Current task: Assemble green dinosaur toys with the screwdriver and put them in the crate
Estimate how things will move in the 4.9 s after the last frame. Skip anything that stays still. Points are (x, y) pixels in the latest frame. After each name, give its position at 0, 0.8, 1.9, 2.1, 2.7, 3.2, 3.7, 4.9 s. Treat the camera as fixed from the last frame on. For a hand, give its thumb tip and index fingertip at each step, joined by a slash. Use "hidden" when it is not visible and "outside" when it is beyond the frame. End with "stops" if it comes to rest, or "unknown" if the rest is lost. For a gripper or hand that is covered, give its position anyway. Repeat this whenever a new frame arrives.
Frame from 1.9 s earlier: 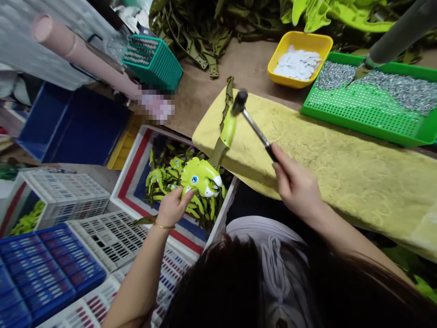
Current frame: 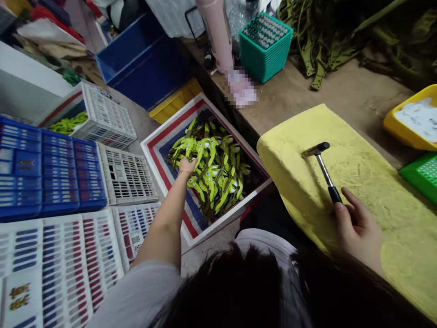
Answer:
small hammer with black handle: (328, 179) (312, 146) stops
left hand: (201, 157)/(198, 154) (370, 318)/(381, 316) outside outside outside outside outside (413, 191)/(422, 182)
right hand: (335, 207)/(341, 192) outside outside outside outside outside outside outside

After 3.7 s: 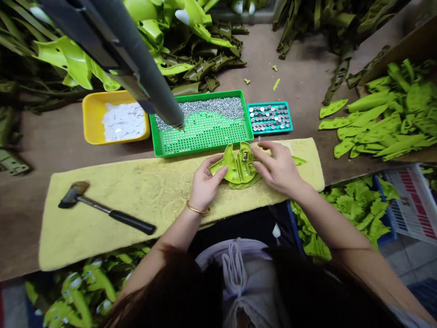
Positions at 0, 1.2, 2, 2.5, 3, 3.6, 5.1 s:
green dinosaur inner shell half: (242, 168) (241, 174) (241, 175) (254, 172) (250, 171) (244, 172) (239, 175)
dark olive slotted strip: hidden hidden hidden (172, 187) (163, 188) (164, 186) (189, 182)
left hand: (228, 166)/(222, 156) (165, 179)/(161, 168) unknown
right hand: (253, 164)/(249, 150) (240, 192)/(236, 189) (251, 183)/(247, 179) (255, 187)/(254, 184) (257, 172)/(250, 162) (247, 175)/(242, 167) (245, 175)/(244, 161)

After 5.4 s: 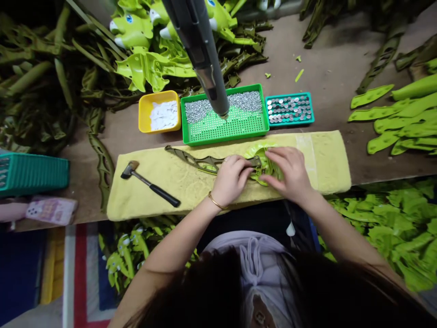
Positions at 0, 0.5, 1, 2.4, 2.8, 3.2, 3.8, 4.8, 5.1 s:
green dinosaur inner shell half: (261, 164) (266, 156) (264, 160) (262, 161) (265, 159) (265, 158) (266, 159) (261, 156) (261, 156)
dark olive slotted strip: (205, 163) (203, 163) (205, 165) (202, 164) (203, 164) (201, 170) (201, 166) (196, 165) (195, 165)
left hand: (253, 167)/(254, 167) (258, 162)/(257, 167) (255, 179)/(256, 167) (256, 183)/(258, 171) (264, 179)/(260, 174) (264, 174)/(258, 175) (261, 171)/(256, 174) (257, 166)/(251, 170) (256, 167)/(250, 170)
right hand: (257, 177)/(261, 153) (260, 171)/(259, 160) (263, 174)/(263, 172) (260, 170)/(271, 172) (273, 173)/(273, 168) (271, 176)/(270, 174) (270, 179)/(269, 177) (262, 174)/(262, 175) (262, 176)/(263, 176)

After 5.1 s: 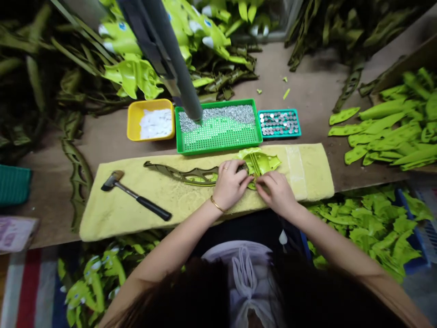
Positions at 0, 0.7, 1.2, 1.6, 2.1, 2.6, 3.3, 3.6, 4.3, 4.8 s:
green dinosaur inner shell half: (255, 165) (250, 167) (248, 180) (248, 180) (248, 180) (248, 180) (248, 180) (245, 177) (231, 189) (225, 186)
dark olive slotted strip: (190, 174) (186, 171) (190, 173) (190, 173) (190, 173) (190, 173) (190, 173) (192, 165) (180, 175) (182, 178)
green dinosaur shell with blue eye: hidden hidden (327, 109) (261, 162) (249, 166) (242, 168) (244, 167) (245, 165) (221, 166) (220, 162)
left hand: (251, 176)/(245, 179) (242, 185)/(246, 177) (248, 183)/(249, 163) (237, 156)/(237, 154) (203, 192)/(204, 193) (204, 193)/(203, 192) (201, 183)/(200, 183) (205, 171)/(204, 174) (206, 171)/(214, 174) (208, 174)/(216, 183)

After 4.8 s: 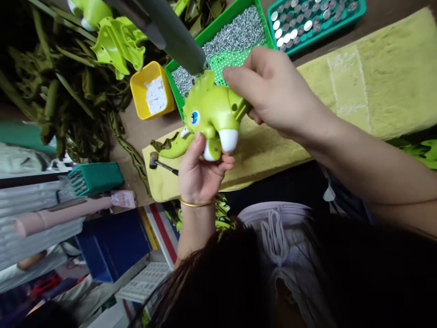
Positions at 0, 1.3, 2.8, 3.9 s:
green dinosaur inner shell half: (213, 144) (262, 81) (259, 131) (264, 113)
dark olive slotted strip: (164, 144) (138, 151) (163, 163) (153, 132)
green dinosaur shell with blue eye: (207, 115) (273, 70) (261, 123) (264, 105)
left hand: (199, 134)/(219, 144) (208, 145)/(202, 121) (271, 138)/(254, 121) (274, 127)/(268, 85)
right hand: (223, 61)/(249, 83) (216, 123)/(210, 105) unknown

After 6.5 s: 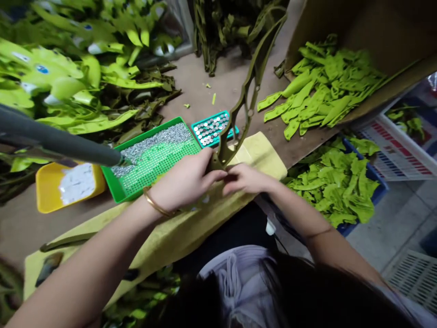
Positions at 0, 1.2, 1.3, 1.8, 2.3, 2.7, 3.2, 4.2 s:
green dinosaur inner shell half: (199, 197) (184, 200) (185, 200) (184, 204) (178, 206) (176, 208) (172, 208) (173, 213)
dark olive slotted strip: (75, 240) (102, 235) (103, 234) (112, 235) (100, 244) (97, 247) (97, 246) (70, 251)
green dinosaur shell with blue eye: (197, 193) (179, 194) (181, 194) (179, 197) (171, 199) (169, 203) (166, 203) (167, 208)
second dark olive slotted strip: (244, 100) (227, 124) (229, 126) (225, 120) (226, 124) (226, 125) (232, 121) (226, 140)
small lime green cover piece: hidden (260, 134) (260, 134) (260, 134) (260, 134) (260, 134) (260, 134) (248, 135)
small lime green cover piece: hidden (273, 112) (272, 115) (248, 136) (233, 144) (227, 143) (228, 145) (224, 151)
left hand: (221, 173)/(211, 169) (221, 165)/(213, 158) (222, 166)/(215, 159) (218, 166)/(207, 144) (219, 170)/(215, 143) (218, 172)/(214, 145) (220, 177)/(212, 149) (217, 176)/(218, 165)
right hand: (219, 190)/(225, 180) (277, 102)/(279, 105) (271, 102)/(280, 102) (251, 126)/(247, 131) (242, 133)/(224, 134) (231, 136)/(220, 138) (218, 161)/(221, 157) (253, 138)/(247, 131)

